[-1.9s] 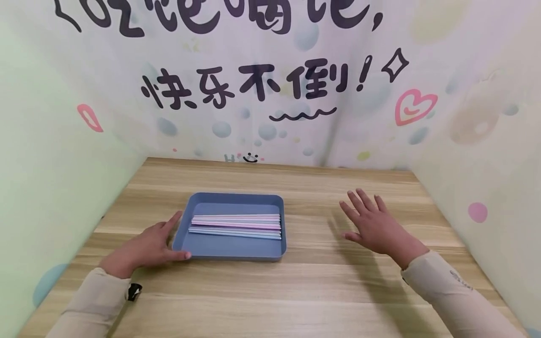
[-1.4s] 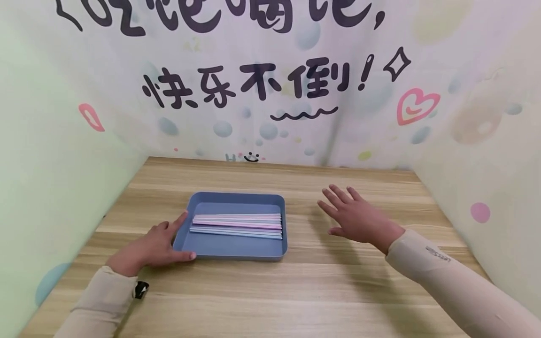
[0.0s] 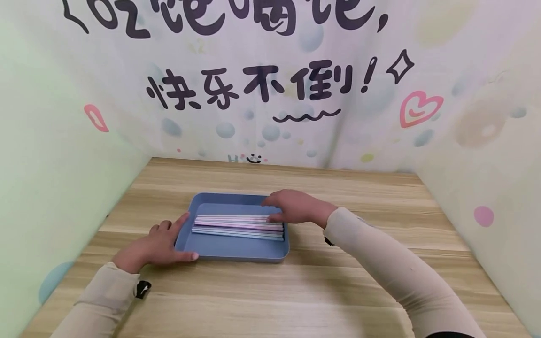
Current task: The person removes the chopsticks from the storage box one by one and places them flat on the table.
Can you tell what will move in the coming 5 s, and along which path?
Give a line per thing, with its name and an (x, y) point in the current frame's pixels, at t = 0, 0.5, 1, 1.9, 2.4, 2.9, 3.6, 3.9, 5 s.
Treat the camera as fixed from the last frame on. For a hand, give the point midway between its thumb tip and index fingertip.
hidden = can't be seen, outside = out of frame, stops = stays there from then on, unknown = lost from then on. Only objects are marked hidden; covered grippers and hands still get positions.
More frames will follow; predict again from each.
right hand: (264, 213) (258, 205) (246, 207) (243, 211) stops

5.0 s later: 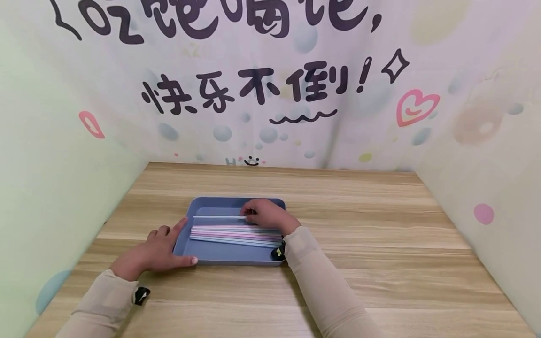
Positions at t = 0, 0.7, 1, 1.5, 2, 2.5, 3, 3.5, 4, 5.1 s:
light blue straw-like chopstick: (238, 218) (244, 207) (253, 209) (276, 214) (302, 218) (316, 225) (327, 236) (336, 249) (339, 259) (336, 261)
right hand: (243, 216) (253, 205) (264, 207) (284, 212) (305, 216) (319, 222) (331, 233) (343, 246) (344, 252) (334, 246)

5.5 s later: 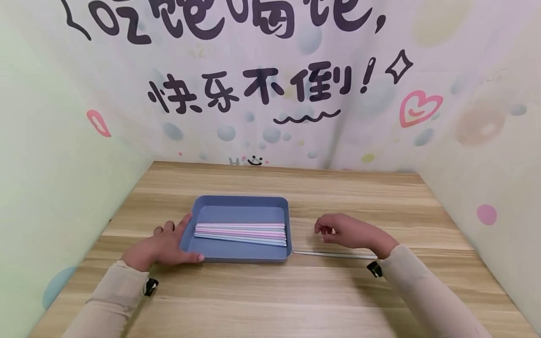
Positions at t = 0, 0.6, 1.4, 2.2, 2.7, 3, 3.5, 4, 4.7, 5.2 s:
right hand: (318, 236) (285, 226) (251, 219) (231, 221) (235, 224) (235, 223) (235, 222) (237, 221) (236, 221) (234, 216)

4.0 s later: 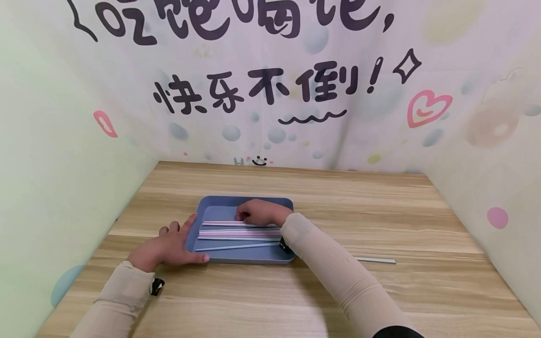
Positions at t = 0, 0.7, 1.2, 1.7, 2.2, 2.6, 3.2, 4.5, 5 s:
pink straw-like chopstick: (244, 222) (244, 221) (242, 217) (241, 212) (258, 208) (285, 207) (319, 217) (346, 245) (345, 250)
right hand: (241, 222) (241, 221) (238, 217) (238, 212) (257, 209) (283, 208) (316, 217) (342, 246) (340, 251)

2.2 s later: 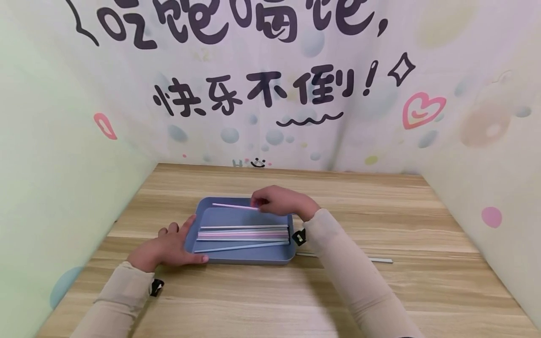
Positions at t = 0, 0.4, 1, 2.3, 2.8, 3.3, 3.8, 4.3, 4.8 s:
pink straw-like chopstick: (257, 208) (283, 208) (317, 218) (344, 244) (343, 250) (342, 251) (340, 252) (348, 252) (348, 252)
right hand: (255, 210) (281, 208) (313, 218) (340, 246) (337, 251) (337, 251) (337, 251) (334, 240) (312, 229)

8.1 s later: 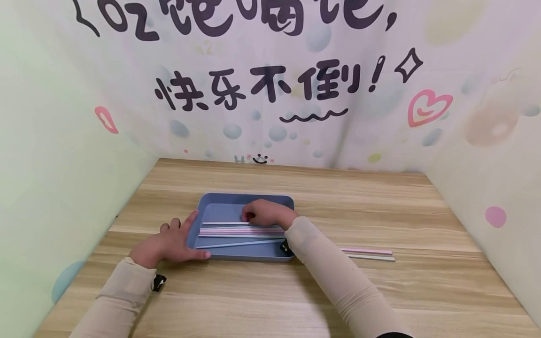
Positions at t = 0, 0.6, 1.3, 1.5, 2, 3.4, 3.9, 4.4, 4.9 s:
white straw-like chopstick: (246, 223) (246, 223) (244, 215) (245, 215) (257, 212) (323, 227) (340, 236) (344, 243) (345, 244)
right hand: (248, 222) (247, 223) (247, 216) (248, 215) (262, 212) (324, 228) (342, 236) (345, 244) (343, 244)

